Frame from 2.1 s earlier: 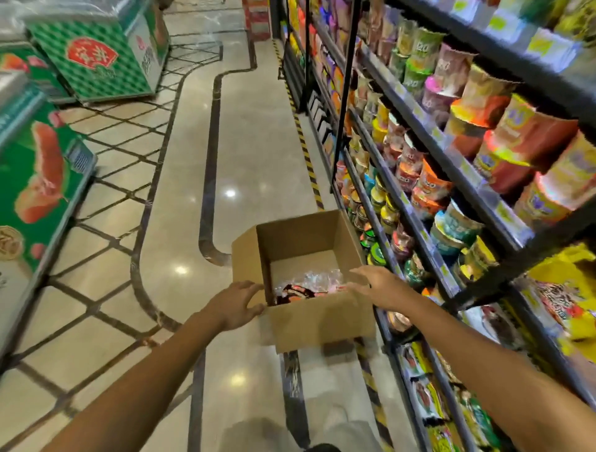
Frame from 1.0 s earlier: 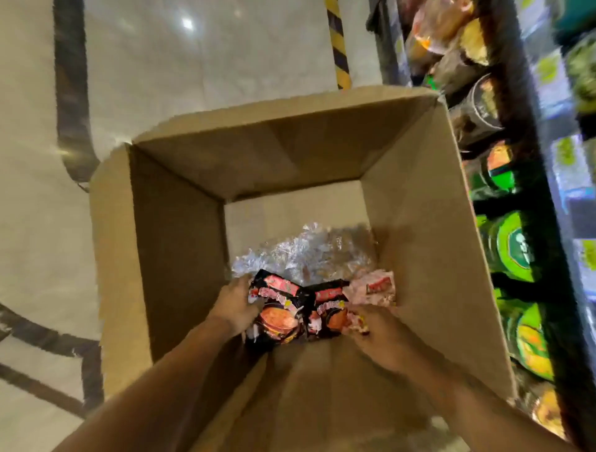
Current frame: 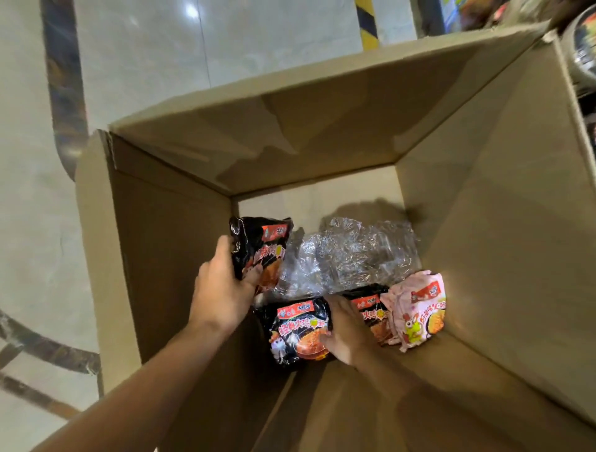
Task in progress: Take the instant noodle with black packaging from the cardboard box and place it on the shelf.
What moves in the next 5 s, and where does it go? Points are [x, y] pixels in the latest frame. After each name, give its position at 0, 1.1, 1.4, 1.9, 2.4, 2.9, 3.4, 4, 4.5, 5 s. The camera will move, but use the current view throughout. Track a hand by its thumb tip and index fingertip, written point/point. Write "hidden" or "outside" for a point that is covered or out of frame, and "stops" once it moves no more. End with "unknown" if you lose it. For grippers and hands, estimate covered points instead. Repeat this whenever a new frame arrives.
black instant noodle packet: [262, 252] [214, 282] hidden hidden hidden hidden hidden hidden hidden hidden
black instant noodle packet: [298, 330] [392, 286] hidden hidden hidden hidden hidden hidden hidden hidden
left hand: [260, 267]/[242, 254] [216, 308]/[188, 248] unknown
right hand: [316, 332]/[327, 290] [400, 307]/[422, 294] unknown

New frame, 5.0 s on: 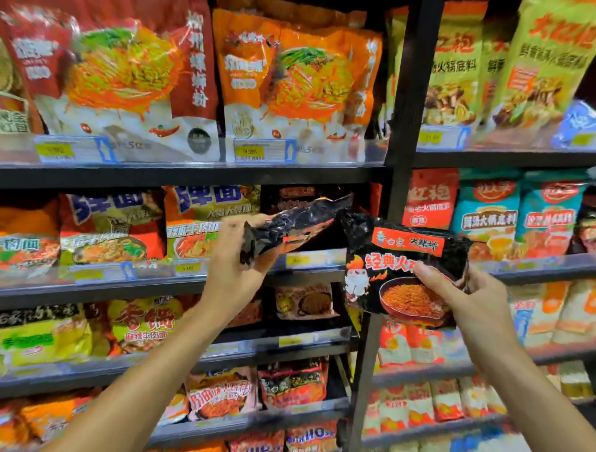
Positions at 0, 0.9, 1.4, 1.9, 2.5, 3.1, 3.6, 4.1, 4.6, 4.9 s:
black instant noodle packet: [296, 226] [314, 214] [304, 204] hidden hidden hidden hidden hidden hidden hidden
black instant noodle packet: [405, 272] [429, 292] [364, 266] [302, 224] [302, 215] [301, 217] [301, 217] [301, 217] hidden hidden
left hand: [278, 247]/[265, 220] [284, 229]/[280, 216] [278, 231]/[283, 237] [260, 239]/[277, 226] [315, 245]/[311, 236] [309, 260]/[303, 239] [302, 264]/[301, 236] [243, 314]/[242, 280] outside unknown
right hand: [424, 269]/[424, 264] [447, 297]/[446, 277] [379, 262]/[381, 263] [308, 206]/[322, 213] [303, 213]/[336, 198] [306, 246]/[308, 238] [309, 253]/[311, 231] [273, 286]/[268, 251] outside unknown

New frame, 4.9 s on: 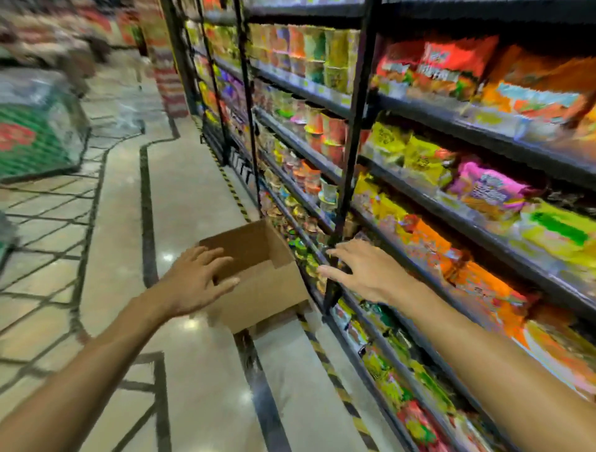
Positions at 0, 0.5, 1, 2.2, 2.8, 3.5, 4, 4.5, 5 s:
black instant noodle packet: hidden hidden [239, 299] [239, 299] [239, 296] [224, 272] [221, 269] [220, 268] [210, 231]
black instant noodle packet: hidden hidden hidden hidden hidden [241, 311] [238, 309] [234, 312] [230, 248]
left hand: [239, 278]/[232, 256] [226, 253]/[216, 253] [221, 235]/[214, 234] [238, 299]/[230, 303] [238, 295]/[232, 300] [225, 276]/[222, 273] [222, 273]/[219, 270] [221, 272]/[218, 269] [211, 235]/[205, 232]
right hand: [319, 266]/[330, 252] [286, 229]/[293, 226] [268, 209]/[272, 208] [257, 277]/[254, 276] [253, 289]/[251, 288] [246, 306]/[246, 300] [246, 303]/[245, 304] [246, 307]/[245, 308] [234, 249]/[236, 247]

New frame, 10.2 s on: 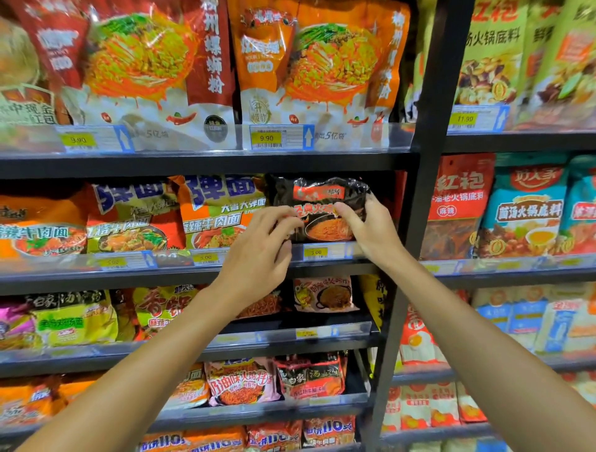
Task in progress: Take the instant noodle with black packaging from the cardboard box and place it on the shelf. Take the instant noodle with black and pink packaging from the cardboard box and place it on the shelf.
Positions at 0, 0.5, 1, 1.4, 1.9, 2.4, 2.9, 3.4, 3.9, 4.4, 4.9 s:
left hand: [289, 242]/[299, 221] [311, 270]/[311, 239] [308, 278]/[307, 243] [311, 279]/[313, 243] [60, 450]/[61, 407] outside unknown
right hand: [339, 205]/[342, 202] [326, 214]/[348, 218] [326, 259]/[323, 233] [327, 264]/[328, 232] [151, 390]/[134, 356] outside outside outside outside outside outside

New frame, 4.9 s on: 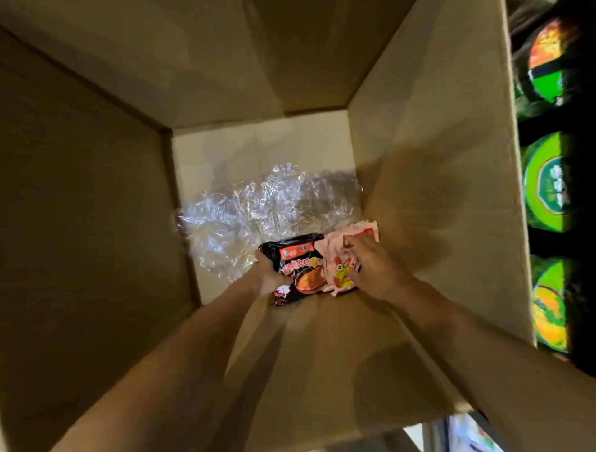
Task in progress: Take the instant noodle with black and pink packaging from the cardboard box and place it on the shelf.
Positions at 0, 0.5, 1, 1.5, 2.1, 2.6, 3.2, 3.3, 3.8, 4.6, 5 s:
black instant noodle packet: [296, 267] [289, 268] [258, 233] [221, 227] hidden hidden hidden hidden hidden hidden hidden
pink instant noodle packet: [348, 256] [344, 258] [337, 259] [331, 232] hidden hidden hidden hidden hidden hidden hidden
left hand: [293, 284]/[263, 256] [290, 270]/[277, 259] [255, 247]/[241, 233] [212, 242]/[205, 221] unknown
right hand: [354, 273]/[348, 237] [370, 264]/[354, 215] [352, 261]/[352, 228] [330, 239]/[341, 221] unknown

